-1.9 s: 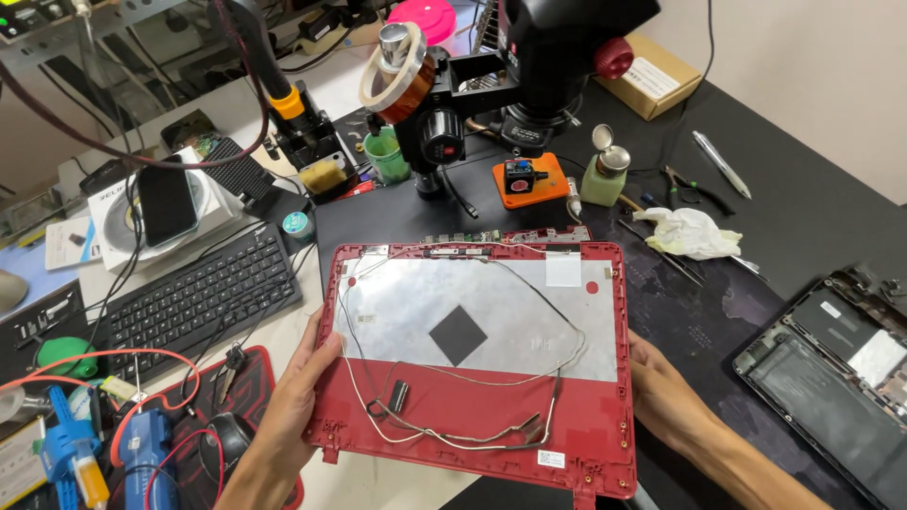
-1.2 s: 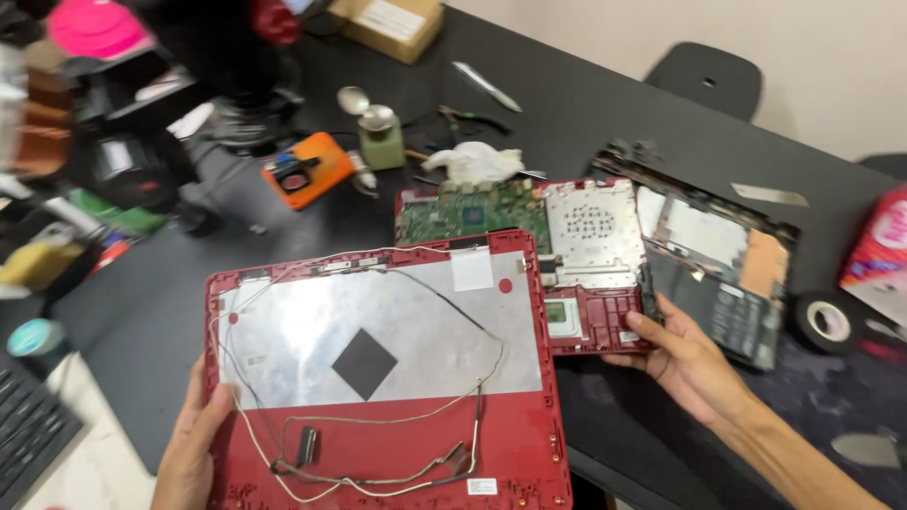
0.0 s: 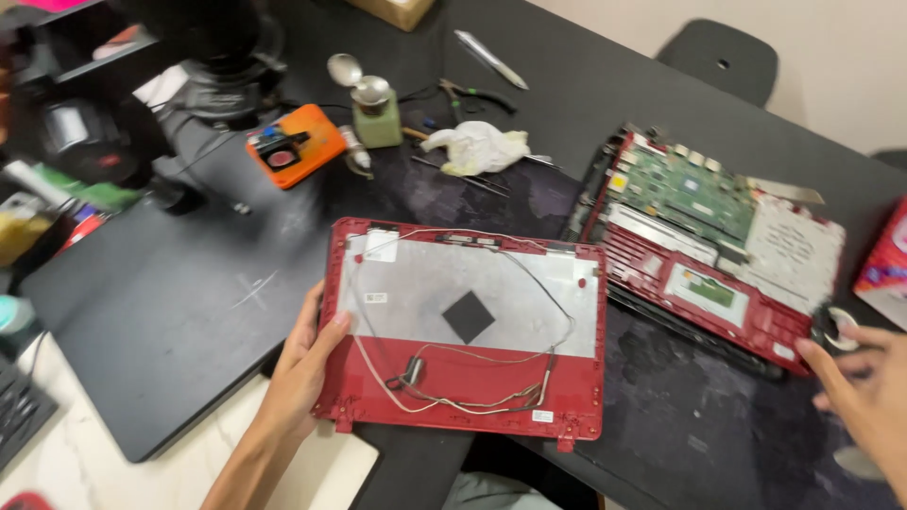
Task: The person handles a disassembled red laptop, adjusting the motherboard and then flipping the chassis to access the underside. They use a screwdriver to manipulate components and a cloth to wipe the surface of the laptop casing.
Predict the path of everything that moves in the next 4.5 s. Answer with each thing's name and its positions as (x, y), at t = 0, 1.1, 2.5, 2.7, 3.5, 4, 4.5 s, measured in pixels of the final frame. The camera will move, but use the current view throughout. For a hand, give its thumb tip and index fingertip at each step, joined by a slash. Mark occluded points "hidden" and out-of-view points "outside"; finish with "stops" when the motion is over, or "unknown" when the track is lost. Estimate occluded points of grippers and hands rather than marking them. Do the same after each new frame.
red laptop lid with foil and wires: (463, 333) (439, 313) (381, 265) (367, 266) (319, 300) (365, 262) (365, 262)
red laptop chassis with motherboard: (716, 248) (634, 262) stops
LCD panel with black bezel: hidden (239, 353) outside outside outside outside outside
left hand: (344, 313)/(344, 276) (285, 317)/(295, 283) outside outside outside (54, 454)/(85, 375) (134, 350)/(153, 297)
right hand: (808, 352)/(847, 339) (589, 302)/(585, 282) (510, 233)/(505, 216) (496, 230)/(491, 214) (462, 262)/(460, 231) (472, 304)/(445, 281) (571, 276)/(525, 314)

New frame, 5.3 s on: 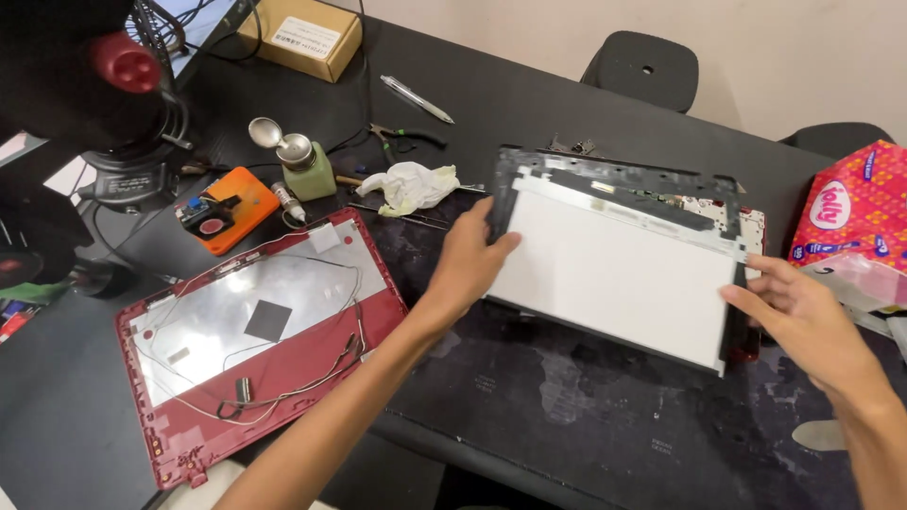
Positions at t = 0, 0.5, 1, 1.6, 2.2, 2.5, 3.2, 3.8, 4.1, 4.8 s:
red laptop lid with foil and wires: (269, 340) (269, 340) (269, 340) (169, 407) (213, 404) (215, 415) (216, 413) (212, 423) (190, 431) (89, 450)
LCD panel with black bezel: (619, 262) (656, 270) (591, 283) (408, 298) stops
left hand: (517, 236)/(506, 203) (557, 249)/(533, 208) (279, 299)/(256, 260) (238, 341)/(198, 299) (259, 366)/(211, 313) (259, 367)/(215, 317) (259, 366)/(216, 318) (256, 364)/(214, 315) (244, 360)/(212, 316) (205, 343)/(195, 317)
right hand: (729, 296)/(738, 264) (761, 300)/(787, 263) (602, 261)/(606, 229) (296, 285)/(292, 250) (317, 289)/(311, 246) (310, 297)/(315, 253) (316, 288)/(318, 251) (309, 294)/(321, 254) (303, 301)/(321, 258) (284, 305)/(293, 253)

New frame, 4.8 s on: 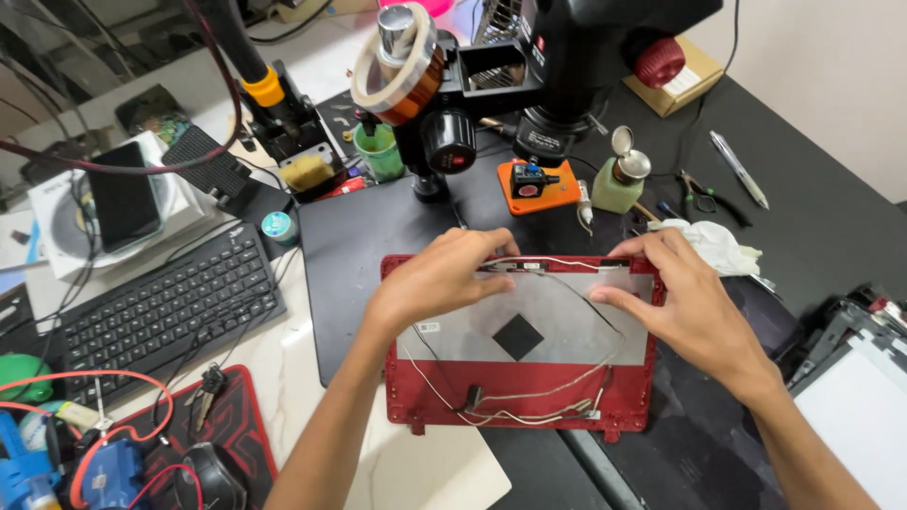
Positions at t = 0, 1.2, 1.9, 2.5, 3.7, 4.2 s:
left hand: (513, 288)/(510, 261) (529, 277)/(533, 254) (531, 278)/(536, 258) (588, 285)/(588, 254) (584, 278)/(574, 270) (581, 279)/(576, 263)
right hand: (596, 299)/(616, 258) (631, 276)/(614, 273) (634, 275)/(614, 266) (617, 274)/(608, 264) (604, 279)/(596, 254) (603, 283)/(594, 260)

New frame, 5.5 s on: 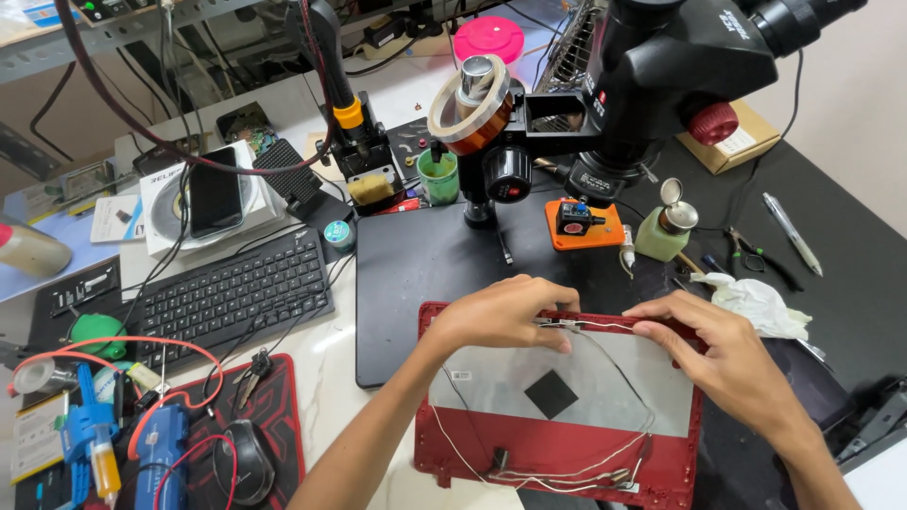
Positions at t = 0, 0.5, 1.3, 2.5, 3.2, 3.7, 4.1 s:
red laptop lid with foil and wires: (554, 401) (577, 404) (509, 358) (509, 316) stops
left hand: (571, 352)/(565, 319) (518, 347)/(510, 335) (441, 368)/(434, 349) (518, 401)/(505, 395) (544, 422)/(546, 430) (534, 412)/(537, 417) (539, 416)/(541, 425)
right hand: (634, 330)/(630, 316) (791, 316)/(767, 257) outside/(511, 480) (601, 411)/(605, 373) (615, 410)/(626, 375) (713, 329)/(720, 311) (708, 348)/(714, 319)

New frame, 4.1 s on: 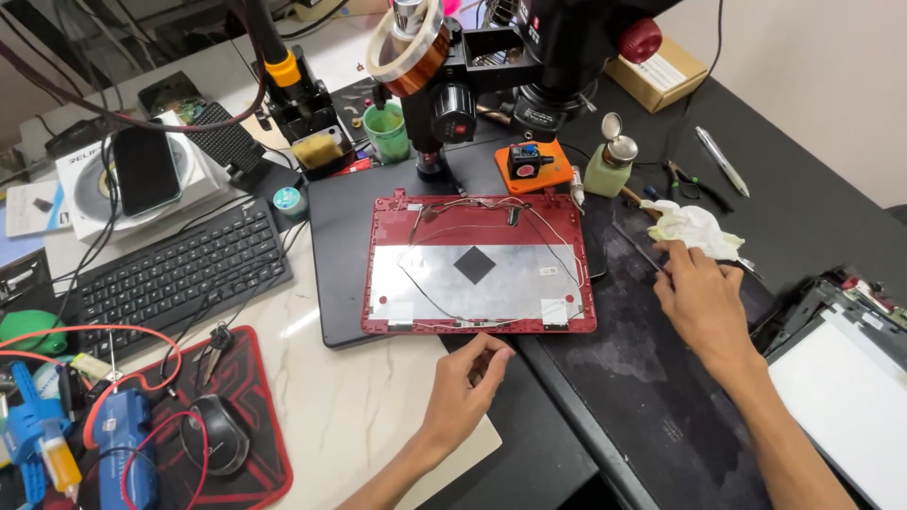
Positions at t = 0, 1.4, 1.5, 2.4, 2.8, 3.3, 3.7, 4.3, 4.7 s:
crumpled stained white tissue: (693, 229) (629, 236) (590, 277) (528, 282) (545, 284) (521, 285) (502, 280) (500, 279) (516, 277)
metal tweezers: hidden (676, 233) (640, 264) (624, 269) (626, 275) (659, 296) (682, 304) (555, 307) (562, 305)
left hand: (506, 353)/(508, 363) (539, 338)/(536, 336) (559, 324)/(549, 290) (508, 290)/(501, 279) (519, 300)/(520, 283) (494, 286)/(494, 275) (475, 273)/(480, 262) (473, 271)/(488, 256) (479, 277)/(505, 258)
right hand: (658, 278)/(662, 250) (641, 245)/(671, 251) (611, 286)/(648, 286) (639, 273)/(616, 279) (635, 277)/(605, 284) (674, 267)/(627, 299) (703, 272)/(650, 303) (598, 322)/(583, 306) (586, 318)/(571, 296)

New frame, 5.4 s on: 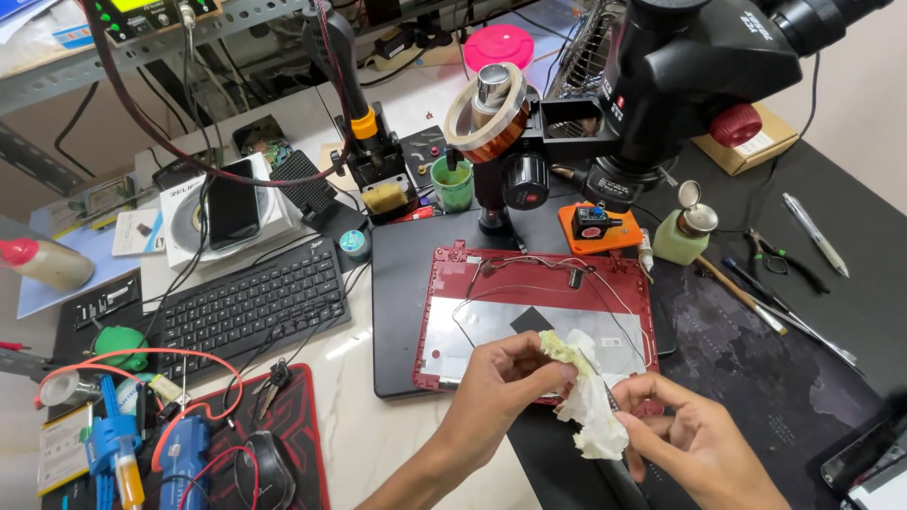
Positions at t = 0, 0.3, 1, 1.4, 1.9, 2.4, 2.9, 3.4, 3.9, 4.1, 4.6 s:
crumpled stained white tissue: (588, 397) (583, 399) (492, 313) (525, 331) (543, 372) (581, 372) (576, 384) (572, 390) (562, 388) (563, 386) (478, 300)
metal tweezers: (609, 397) (607, 396) (633, 390) (637, 402) (712, 300) (596, 389) (598, 405) (598, 412) (594, 407) (597, 408) (632, 382)
left hand: (568, 370)/(571, 364) (562, 367)/(566, 366) (465, 290)/(477, 277) (505, 319)/(518, 301) (538, 351)/(549, 338) (563, 363)/(573, 346) (566, 373)/(573, 364) (565, 373)/(573, 358) (561, 368)/(564, 366) (562, 368)/(562, 368) (467, 287)/(479, 269)
right hand: (620, 427)/(612, 404) (621, 428)/(612, 407) (653, 419)/(647, 400) (652, 431)/(641, 417) (724, 311)/(713, 299) (622, 405)/(604, 396) (613, 402)/(595, 401) (613, 409)/(594, 410) (613, 407)/(596, 418) (617, 404)/(597, 410) (645, 389)/(628, 389)

